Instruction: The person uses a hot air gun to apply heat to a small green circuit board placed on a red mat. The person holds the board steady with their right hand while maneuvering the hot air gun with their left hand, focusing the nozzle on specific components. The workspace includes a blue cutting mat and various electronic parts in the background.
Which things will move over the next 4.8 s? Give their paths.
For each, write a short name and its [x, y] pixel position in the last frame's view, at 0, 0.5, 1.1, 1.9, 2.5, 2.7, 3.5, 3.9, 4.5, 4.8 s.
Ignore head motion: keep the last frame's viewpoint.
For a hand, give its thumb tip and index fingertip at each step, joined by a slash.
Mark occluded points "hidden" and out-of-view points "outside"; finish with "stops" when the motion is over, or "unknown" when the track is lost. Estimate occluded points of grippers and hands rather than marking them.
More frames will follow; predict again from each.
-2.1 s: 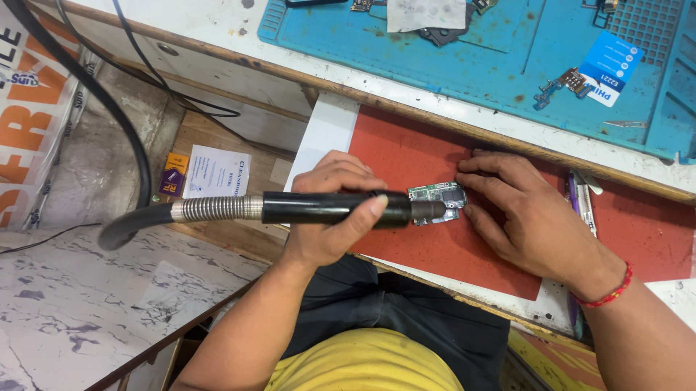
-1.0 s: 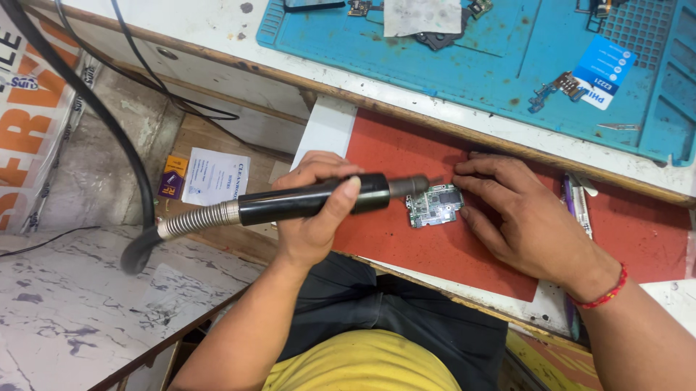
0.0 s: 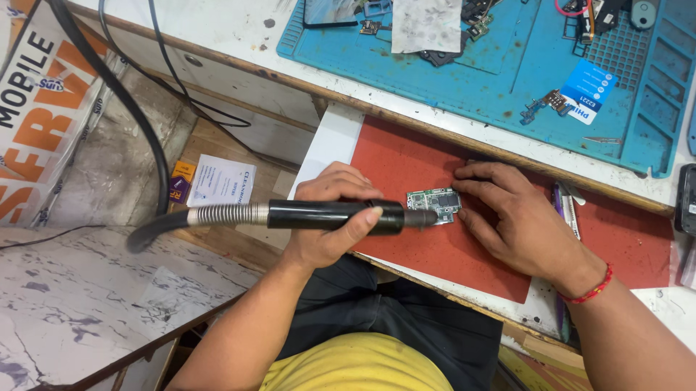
black hot air gun: [326, 215] [328, 211] [324, 210] [330, 219] [322, 203] [323, 207] [321, 205] [319, 202] [328, 212] [328, 214]
left hand: [375, 209]/[371, 195] [376, 200]/[371, 188] [376, 209]/[374, 195] [379, 211]/[374, 192] [376, 198]/[371, 184] [375, 198]/[367, 182] [374, 199]/[369, 185] [367, 188]/[362, 175] [377, 204]/[372, 189] [375, 202]/[372, 189]

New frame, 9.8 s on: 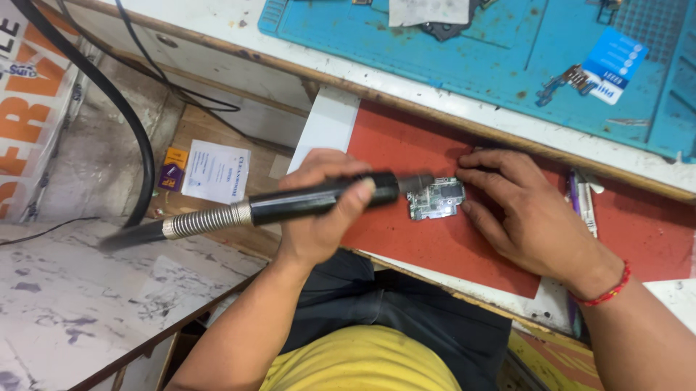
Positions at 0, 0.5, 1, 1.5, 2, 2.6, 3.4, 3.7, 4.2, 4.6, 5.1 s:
left hand: [367, 190]/[362, 171] [369, 192]/[367, 173] [374, 195]/[368, 173] [368, 192]/[364, 172] [370, 197]/[365, 179] [371, 190]/[366, 173] [373, 201]/[370, 182] [374, 196]/[369, 178] [377, 194]/[368, 176] [379, 203]/[374, 182] [377, 199]/[373, 181]

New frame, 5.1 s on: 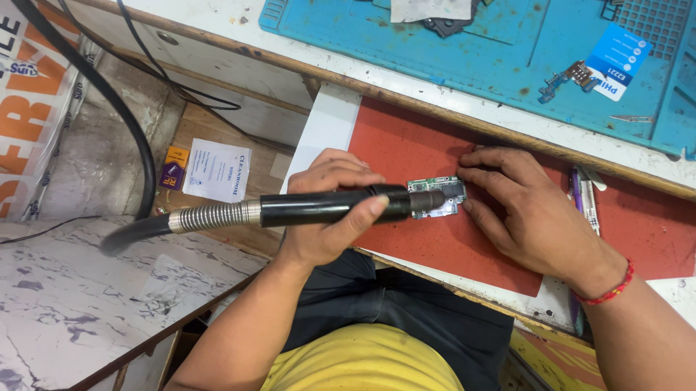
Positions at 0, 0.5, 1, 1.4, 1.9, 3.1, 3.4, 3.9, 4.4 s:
black hot air gun: [324, 206] [324, 209] [324, 210] [312, 196] stops
left hand: [379, 197]/[374, 179] [380, 198]/[375, 179] [377, 199]/[375, 179] [373, 191]/[368, 174] [373, 187]/[368, 171] [370, 190]/[366, 174] [374, 191]/[369, 174] [369, 186]/[365, 169] [368, 188]/[363, 171]

